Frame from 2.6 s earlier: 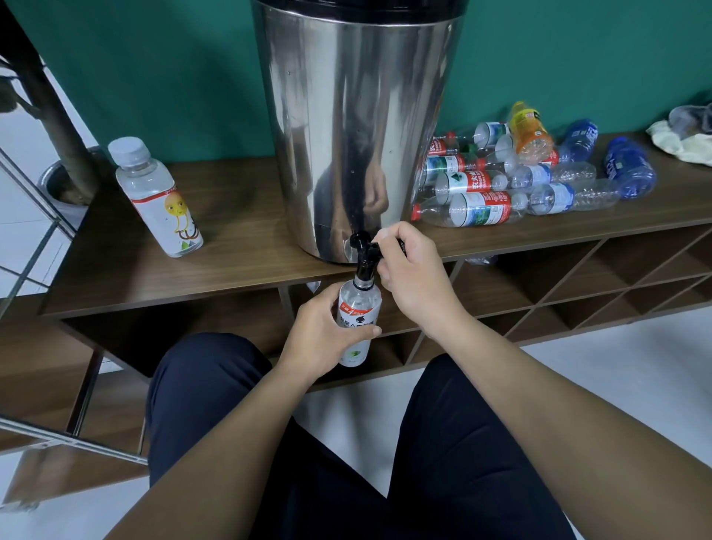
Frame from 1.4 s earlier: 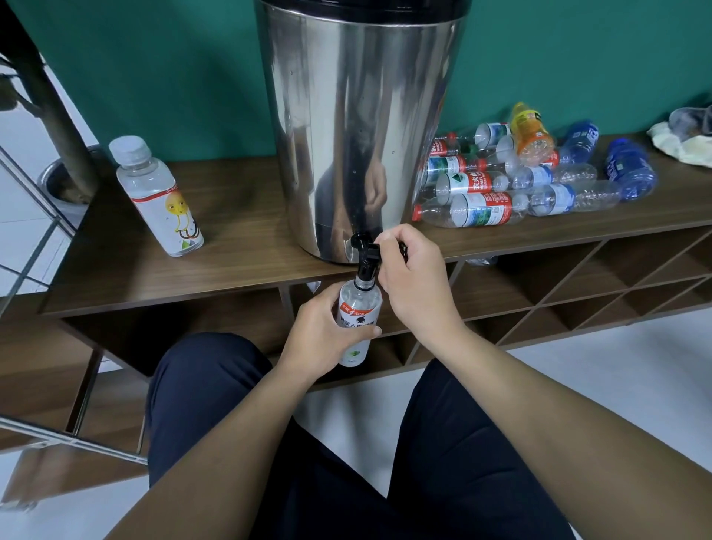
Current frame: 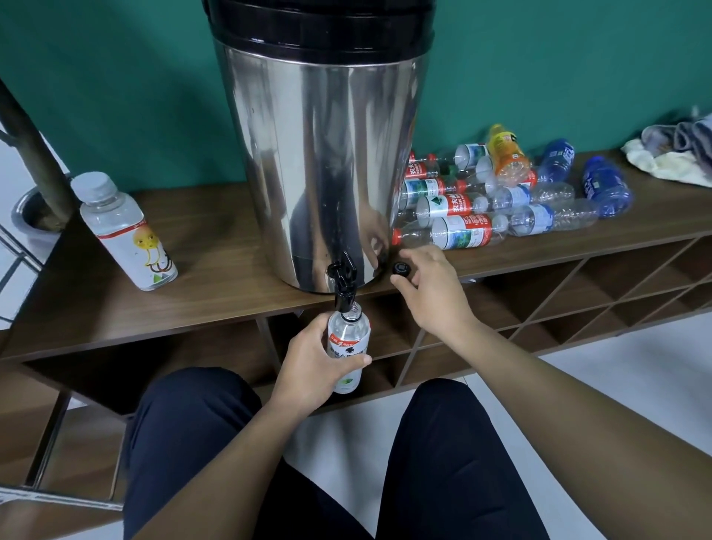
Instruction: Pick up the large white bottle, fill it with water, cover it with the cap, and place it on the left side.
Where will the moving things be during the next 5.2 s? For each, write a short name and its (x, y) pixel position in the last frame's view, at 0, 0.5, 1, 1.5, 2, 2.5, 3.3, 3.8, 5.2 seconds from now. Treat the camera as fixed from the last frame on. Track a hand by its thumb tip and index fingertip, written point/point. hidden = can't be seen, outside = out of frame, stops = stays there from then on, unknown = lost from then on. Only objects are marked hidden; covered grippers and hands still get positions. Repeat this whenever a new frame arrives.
large white-labeled bottle: (347, 350) (349, 352) (352, 373) (340, 376) (315, 365) (255, 328) (202, 265) (192, 249) (179, 227)
black bottle cap: (400, 268) (400, 277) (367, 333) (359, 335) (325, 318) (248, 268) (183, 202) (162, 175) (165, 163)
left hand: (370, 360)/(352, 321) (371, 364)/(355, 322) (377, 391)/(363, 338) (367, 397)/(351, 335) (346, 381)/(325, 321) (293, 340)/(261, 279) (234, 267)/(200, 228) (220, 243)/(185, 219) (151, 259)/(114, 234)
right hand: (394, 275)/(402, 251) (395, 280)/(394, 270) (371, 338)/(356, 321) (340, 346)/(374, 338) (347, 315)/(310, 290) (237, 293)/(247, 247) (189, 211)/(170, 202) (136, 192)/(150, 173) (173, 261)/(188, 224)

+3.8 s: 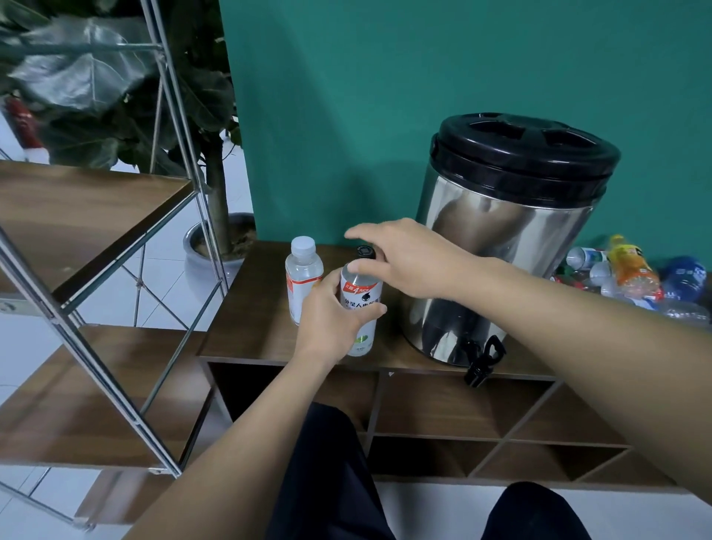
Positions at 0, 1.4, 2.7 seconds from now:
large white-labeled bottle: (360, 305) (341, 283) (297, 215)
black bottle cap: (366, 252) (344, 235) (295, 176)
small white-capped bottle with lemon cartoon: (304, 282) (303, 280) (268, 215)
left hand: (384, 305)/(360, 281) (317, 304)/(295, 280) (275, 240)/(264, 231)
right hand: (351, 262)/(354, 248) (331, 308)/(345, 281) (293, 245)/(306, 242)

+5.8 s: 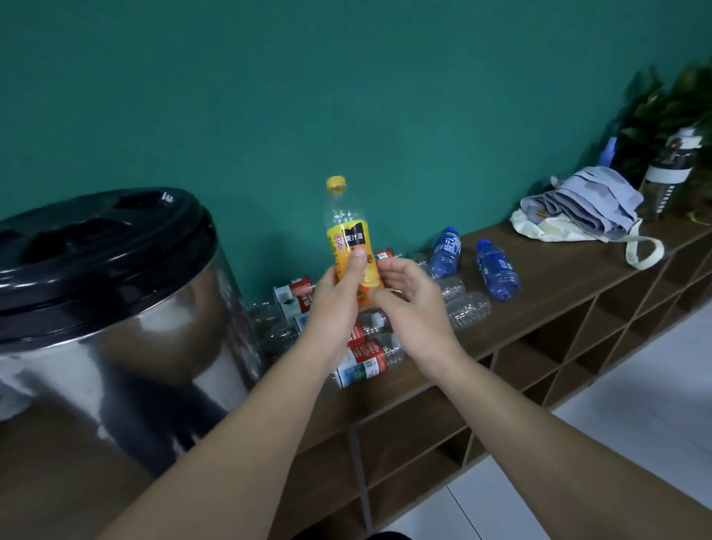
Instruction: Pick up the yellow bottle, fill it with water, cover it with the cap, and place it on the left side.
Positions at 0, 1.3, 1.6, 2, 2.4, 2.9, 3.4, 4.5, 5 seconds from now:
yellow-labeled bottle: (350, 247) outside outside outside outside outside outside outside outside
yellow bottle cap: (336, 184) (126, 367) (119, 408) (131, 404) (163, 466) (235, 500) (299, 441) hidden hidden
black dispenser tap lever: (156, 516) (156, 516) (156, 516) (156, 516) (156, 516) (156, 516) (156, 516) (147, 522) (170, 504)
left hand: (362, 247)/(373, 262) outside/(37, 513) outside outside/(57, 529) outside outside outside outside/(226, 537) outside/(225, 520)
right hand: (369, 289)/(375, 269) outside/(48, 480) outside/(32, 529) outside/(40, 524) outside/(93, 513) outside (277, 478)/(277, 455) (139, 509)/(146, 513) (183, 474)/(164, 506)

